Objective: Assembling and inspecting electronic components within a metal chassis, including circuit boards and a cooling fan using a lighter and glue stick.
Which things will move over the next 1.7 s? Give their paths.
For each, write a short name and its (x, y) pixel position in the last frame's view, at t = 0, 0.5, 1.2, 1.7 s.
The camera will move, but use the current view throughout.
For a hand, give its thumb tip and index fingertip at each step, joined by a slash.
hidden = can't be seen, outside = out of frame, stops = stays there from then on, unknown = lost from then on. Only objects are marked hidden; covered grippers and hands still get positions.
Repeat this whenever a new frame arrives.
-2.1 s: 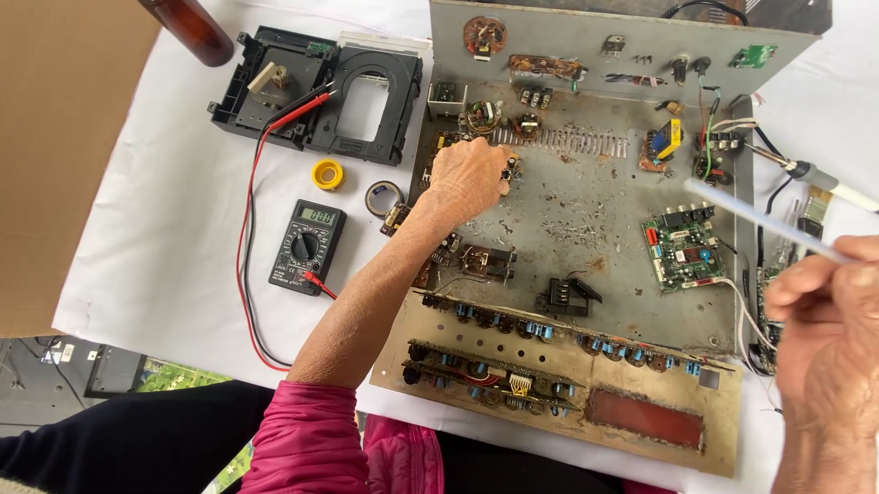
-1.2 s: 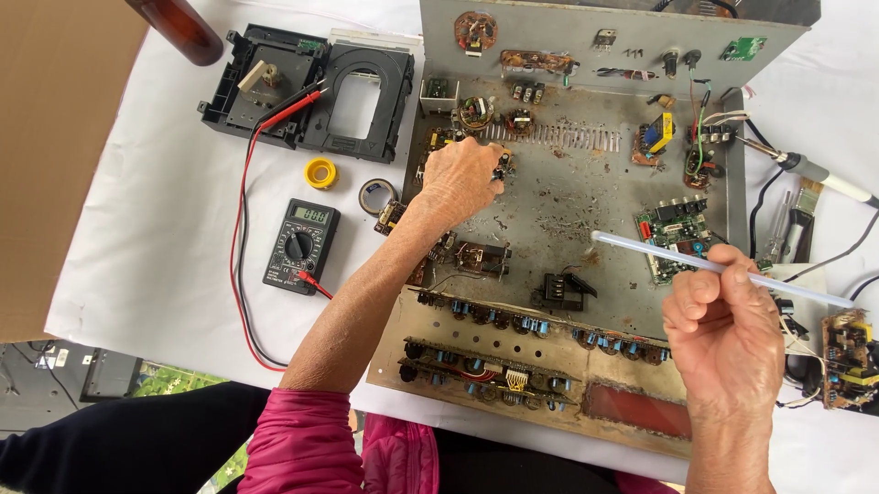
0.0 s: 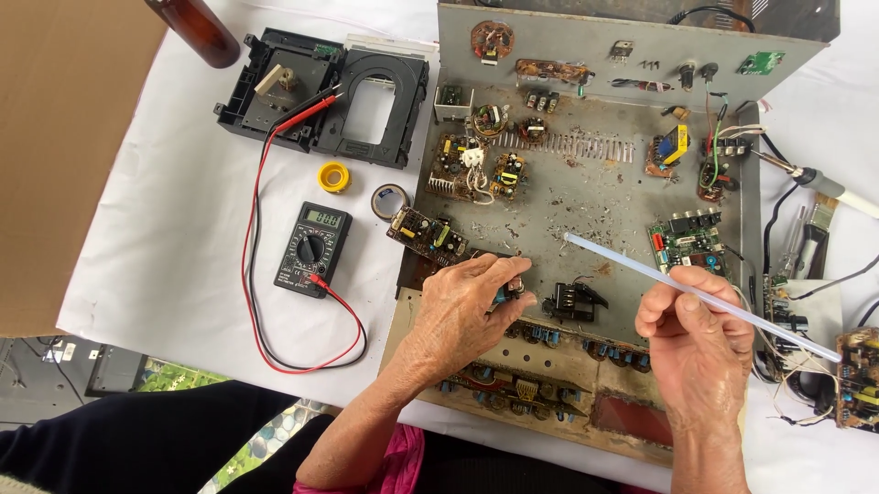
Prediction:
translucent glue stick: (702, 296) (704, 289) (709, 291) (766, 281)
blue lighter: (503, 294) (489, 332) (519, 291) (527, 243)
left hand: (530, 292)/(525, 266) (526, 319)/(526, 294) (539, 291)/(551, 271) (548, 244)/(554, 240)
right hand: (688, 304)/(679, 276) (687, 291)/(680, 267) (689, 295)/(681, 269) (734, 276)/(721, 247)

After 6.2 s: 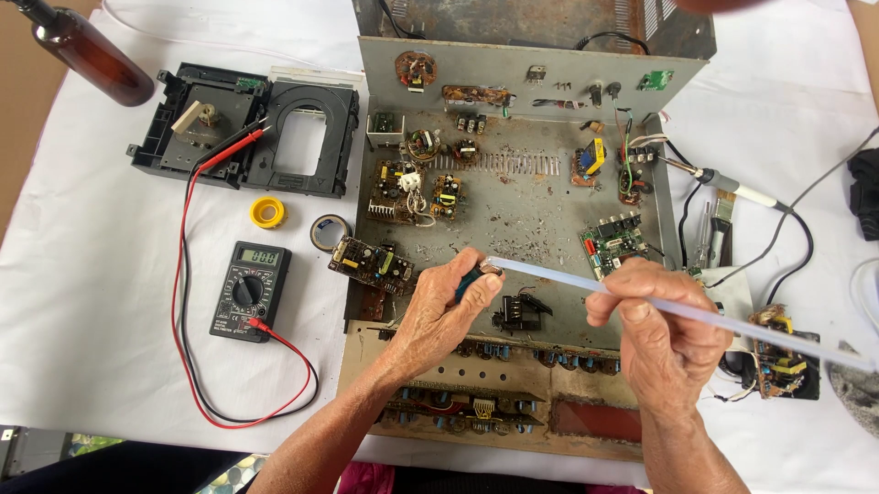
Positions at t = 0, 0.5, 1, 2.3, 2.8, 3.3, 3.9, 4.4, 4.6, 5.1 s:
translucent glue stick: hidden hidden (696, 171) (650, 126) (639, 186) (669, 161) (580, 110) (559, 114) stops
blue lighter: hidden hidden (497, 201) (306, 300) (331, 301) (330, 303) (319, 310) stops

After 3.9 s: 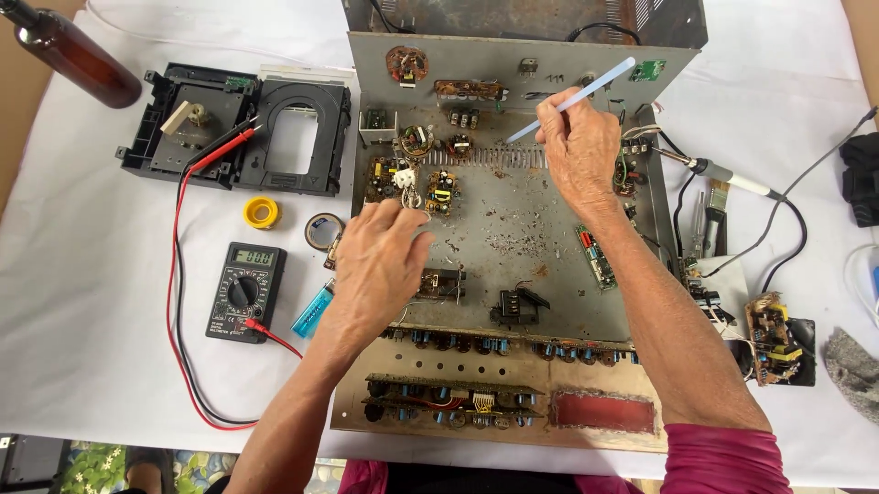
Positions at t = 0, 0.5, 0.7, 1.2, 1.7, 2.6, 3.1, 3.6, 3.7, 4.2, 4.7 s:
translucent glue stick: (574, 99) (553, 103) (552, 103) (554, 107) (557, 105) (553, 98) (617, 59) outside outside outside outside
black cooling fan: (794, 353) (794, 353) (794, 353) (794, 353) (794, 353) (794, 353) (794, 353) (794, 353) (794, 353) (837, 356) outside
circuit board with yellow transformer and green underside: (773, 340) (773, 340) (773, 340) (773, 340) (773, 340) (773, 340) (773, 340) (773, 340) (773, 340) (779, 344) (682, 363)
left hand: (427, 232)/(420, 222) (476, 205)/(464, 201) (476, 174)/(464, 177) (487, 144)/(482, 150) (478, 151)/(475, 155) (522, 213)/(509, 217) (544, 248)/(522, 252) (545, 252)/(518, 259) (538, 253)/(513, 258) (546, 264)/(522, 264) (680, 281)/(696, 216)
right hand: (548, 103)/(541, 114) (535, 109)/(529, 117) (533, 109)/(528, 117) (537, 111)/(532, 122) (540, 108)/(539, 119) (535, 100)/(531, 109) (588, 66)/(573, 70) outside (841, 314)/(848, 305) (875, 354)/outside outside

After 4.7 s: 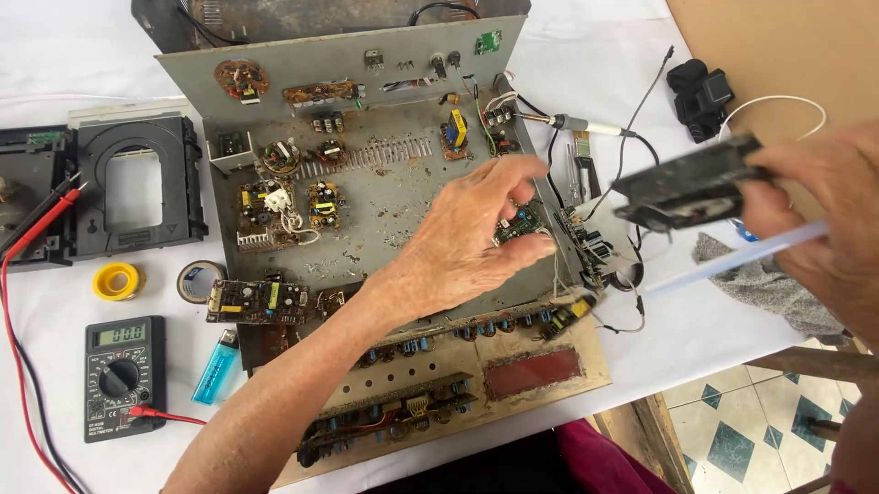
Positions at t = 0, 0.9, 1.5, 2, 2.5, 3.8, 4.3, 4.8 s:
translucent glue stick: (762, 250) (696, 205) (613, 243) (606, 244) (617, 215) (677, 89) outside (455, 1)
black cooling fan: (691, 185) (523, 122) (573, 111) (601, 129) (574, 37) (413, 26) (407, 38) (389, 22)
left hand: (544, 242)/(543, 177) (515, 136)/(494, 122) (575, 117)/(560, 126) (590, 132)/(581, 149) (551, 34)/(551, 46) (370, 17)/outside (394, 60)/(396, 19) (374, 62)/(367, 44)
right hand: (763, 181)/(760, 157) (657, 174)/(643, 176) (590, 252)/(581, 242) (590, 217)/(588, 216) (608, 204)/(601, 187) (637, 71)/(623, 67) (447, 17)/outside (431, 32)/outside

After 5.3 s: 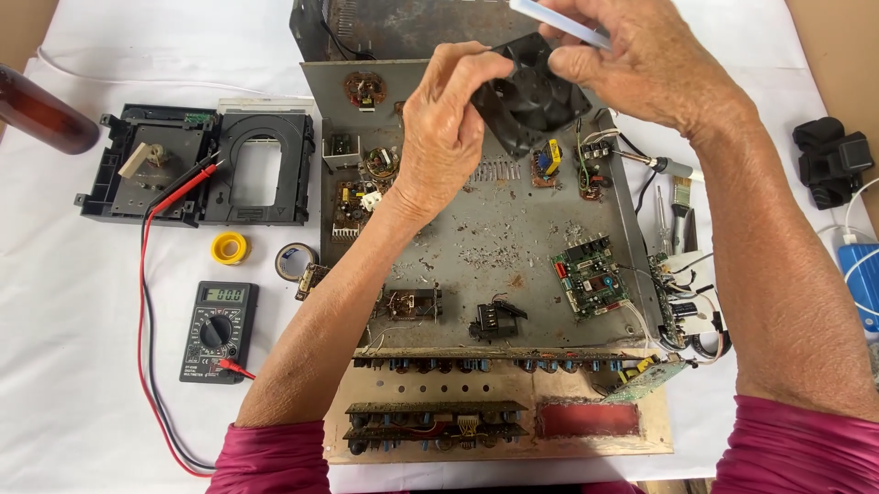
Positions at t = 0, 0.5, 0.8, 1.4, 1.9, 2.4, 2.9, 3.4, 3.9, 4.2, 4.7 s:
translucent glue stick: (566, 25) (597, 30) (602, 13) (567, 28) (604, 32) (553, 65) (507, 119) (505, 119) (512, 106) (516, 110) (531, 101)
black cooling fan: (529, 93) (533, 128) (537, 76) (511, 94) (521, 113) (411, 69) (420, 100) (428, 105) (427, 111) (432, 110) (427, 105)
left hand: (447, 108)/(505, 69) (442, 99)/(483, 52) (447, 113)/(459, 92) (496, 97)/(492, 104) (500, 108)/(472, 114) (387, 82)/(396, 99) (411, 112)/(386, 137) (419, 122)/(391, 144) (415, 122)/(399, 140) (420, 123)/(401, 140) (415, 121)/(393, 130)
right hand: (555, 53)/outside (549, 85)/(521, 62) (564, 47)/(544, 13) (510, 45)/(494, 31) (549, 19)/(529, 29) (544, 35)/(545, 54) (487, 135)/(484, 139) (486, 134)/(485, 139) (491, 120)/(489, 132) (493, 122)/(491, 136) (506, 113)/(500, 122)

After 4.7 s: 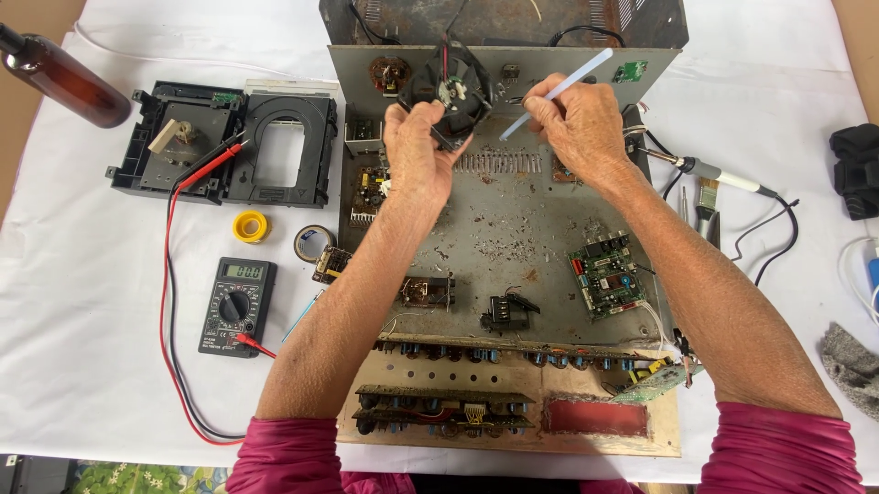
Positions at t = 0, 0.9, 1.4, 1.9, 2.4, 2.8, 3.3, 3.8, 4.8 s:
translucent glue stick: (556, 93) (545, 102) (571, 75) (614, 65) (588, 68) (571, 76) (571, 72) (571, 81) (668, 47)
black cooling fan: (450, 93) (347, 82) (365, 100) (426, 134) (453, 152) (449, 152) (478, 179) (467, 197) (470, 187)
left hand: (438, 109)/(415, 118) (337, 97)/(319, 102) (354, 120)/(329, 123) (402, 154)/(392, 133) (431, 159)/(424, 142) (428, 166)/(422, 144) (448, 189)/(456, 167) (445, 203)/(458, 180) (444, 193)/(450, 168)
right hand: (531, 105)/(524, 114) (523, 112)/(521, 123) (540, 77)/(524, 82) (546, 67)/(585, 3) (543, 72)/(546, 58) (539, 86)/(532, 76) (534, 93)/(533, 68) (545, 96)/(532, 90) (617, 72)/(623, 43)

